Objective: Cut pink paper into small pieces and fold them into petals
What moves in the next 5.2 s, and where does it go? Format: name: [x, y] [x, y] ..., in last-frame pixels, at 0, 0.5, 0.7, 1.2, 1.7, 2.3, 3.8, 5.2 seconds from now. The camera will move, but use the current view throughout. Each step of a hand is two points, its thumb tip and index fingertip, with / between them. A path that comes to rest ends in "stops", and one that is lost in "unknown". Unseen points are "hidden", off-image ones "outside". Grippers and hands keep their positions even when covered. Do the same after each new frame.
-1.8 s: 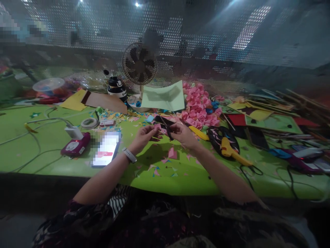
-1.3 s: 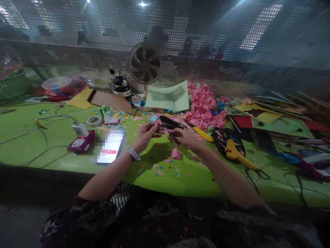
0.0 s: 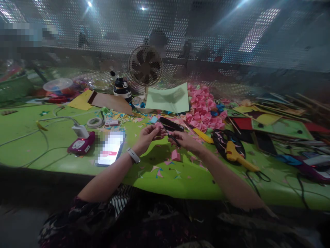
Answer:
small scissors: [171, 136] [171, 137] [171, 137] [172, 137] [172, 138] [171, 137] [195, 130] [195, 130]
small folded pink paper: [159, 126] [159, 126] [159, 125] [160, 127] [159, 126] [158, 126] [168, 135] hidden
folded pink paper piece: [176, 156] [176, 156] [176, 156] [176, 156] [176, 156] [176, 156] [176, 156] [173, 139]
left hand: [162, 127]/[160, 129] [161, 126]/[160, 129] [161, 126]/[160, 129] [163, 128]/[161, 130] [161, 127]/[159, 129] [162, 127]/[159, 130] [169, 136]/[166, 130] [167, 134]/[168, 139]
right hand: [165, 141]/[170, 141] [165, 141]/[171, 141] [165, 140]/[172, 140] [167, 140]/[174, 141] [166, 141]/[174, 141] [166, 141]/[175, 142] [165, 139]/[169, 142] [175, 138]/[168, 137]

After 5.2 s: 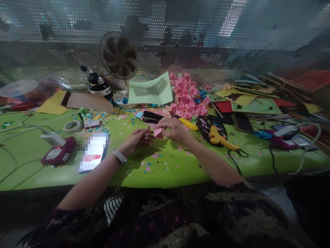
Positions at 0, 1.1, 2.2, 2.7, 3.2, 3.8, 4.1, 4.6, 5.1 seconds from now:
small scissors: [175, 117] [177, 119] [142, 133] [140, 133] [138, 133] [135, 135] [134, 135] [130, 135] [126, 137]
folded pink paper piece: [158, 132] [147, 127] [140, 120] [140, 120] [139, 120] [140, 120] [142, 121] stops
left hand: [152, 128]/[154, 133] [151, 127]/[147, 127] [143, 119]/[143, 123] stops
right hand: [160, 130]/[153, 130] [179, 124]/[183, 125] [151, 138]/[157, 135] [150, 137]/[157, 135] [150, 134]/[158, 134] stops

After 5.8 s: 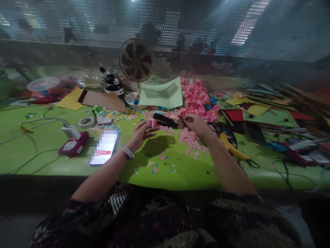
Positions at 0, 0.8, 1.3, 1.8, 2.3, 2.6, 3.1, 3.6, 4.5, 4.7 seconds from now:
small scissors: [181, 120] [192, 124] [191, 127] stops
folded pink paper piece: [153, 123] [153, 125] [152, 124] [154, 126] [162, 133] [162, 136] [161, 130] stops
left hand: [152, 122]/[151, 123] [154, 126]/[154, 127] [155, 124]/[155, 128] [157, 126]/[156, 130] [164, 136]/[163, 137] [161, 136]/[163, 141] [163, 129]/[162, 134] [161, 132]/[160, 128] [162, 133]/[161, 134] [162, 133]/[160, 133]
right hand: [177, 121]/[183, 124] [192, 127]/[194, 124] [184, 138]/[184, 135] [183, 131]/[183, 132] [166, 135]/[162, 135] [167, 139]/[164, 139] [165, 128]/[166, 131] [164, 136]/[168, 136] [163, 134]/[165, 133] [162, 134]/[165, 133]

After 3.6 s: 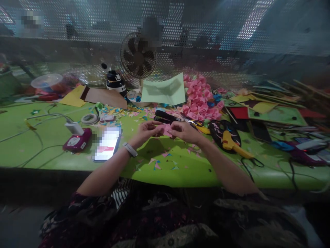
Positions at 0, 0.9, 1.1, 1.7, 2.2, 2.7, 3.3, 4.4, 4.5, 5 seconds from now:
folded pink paper piece: [167, 130] [166, 128] [165, 128] [167, 129] [167, 130] [165, 132] [166, 134] [162, 130] [162, 129] [156, 126]
left hand: [163, 129]/[162, 125] [164, 129]/[163, 131] [164, 129]/[162, 130] [166, 131]/[164, 134] [165, 132]/[163, 133] [165, 133]/[163, 134] [165, 135]/[161, 135] [162, 131]/[158, 132] [161, 131]/[158, 131] [156, 127]/[153, 127]
right hand: [166, 132]/[171, 133] [165, 131]/[167, 130] [164, 131]/[167, 130] [164, 131]/[167, 131] [165, 133]/[168, 135] [166, 134]/[168, 135] [167, 136]/[169, 136] [228, 131]/[231, 131] [228, 135]/[231, 136] [169, 120]/[169, 113]

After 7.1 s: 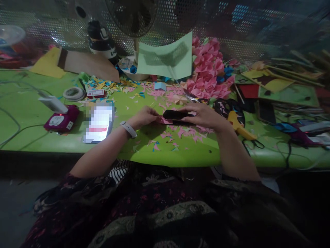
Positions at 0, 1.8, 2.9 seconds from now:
black stapler: [177, 118] [170, 121] [170, 121]
right hand: [181, 119]/[174, 113] [155, 102]/[156, 106] [157, 101]/[157, 107]

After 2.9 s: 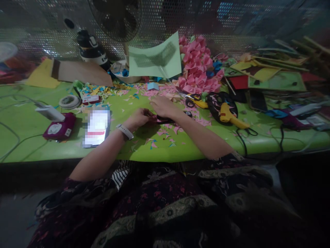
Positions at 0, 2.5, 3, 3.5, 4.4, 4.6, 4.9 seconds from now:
folded pink paper piece: [155, 118] [154, 119] [153, 106] [152, 92] [150, 92] [152, 93] [153, 95]
black stapler: [165, 118] hidden [163, 120] [167, 118] [171, 113] stops
left hand: [158, 120]/[153, 117] [177, 94]/[170, 100] [175, 102]/[169, 110] [152, 93]/[154, 88] [152, 94]/[147, 97] [157, 98]/[151, 100] [155, 93]/[151, 99]

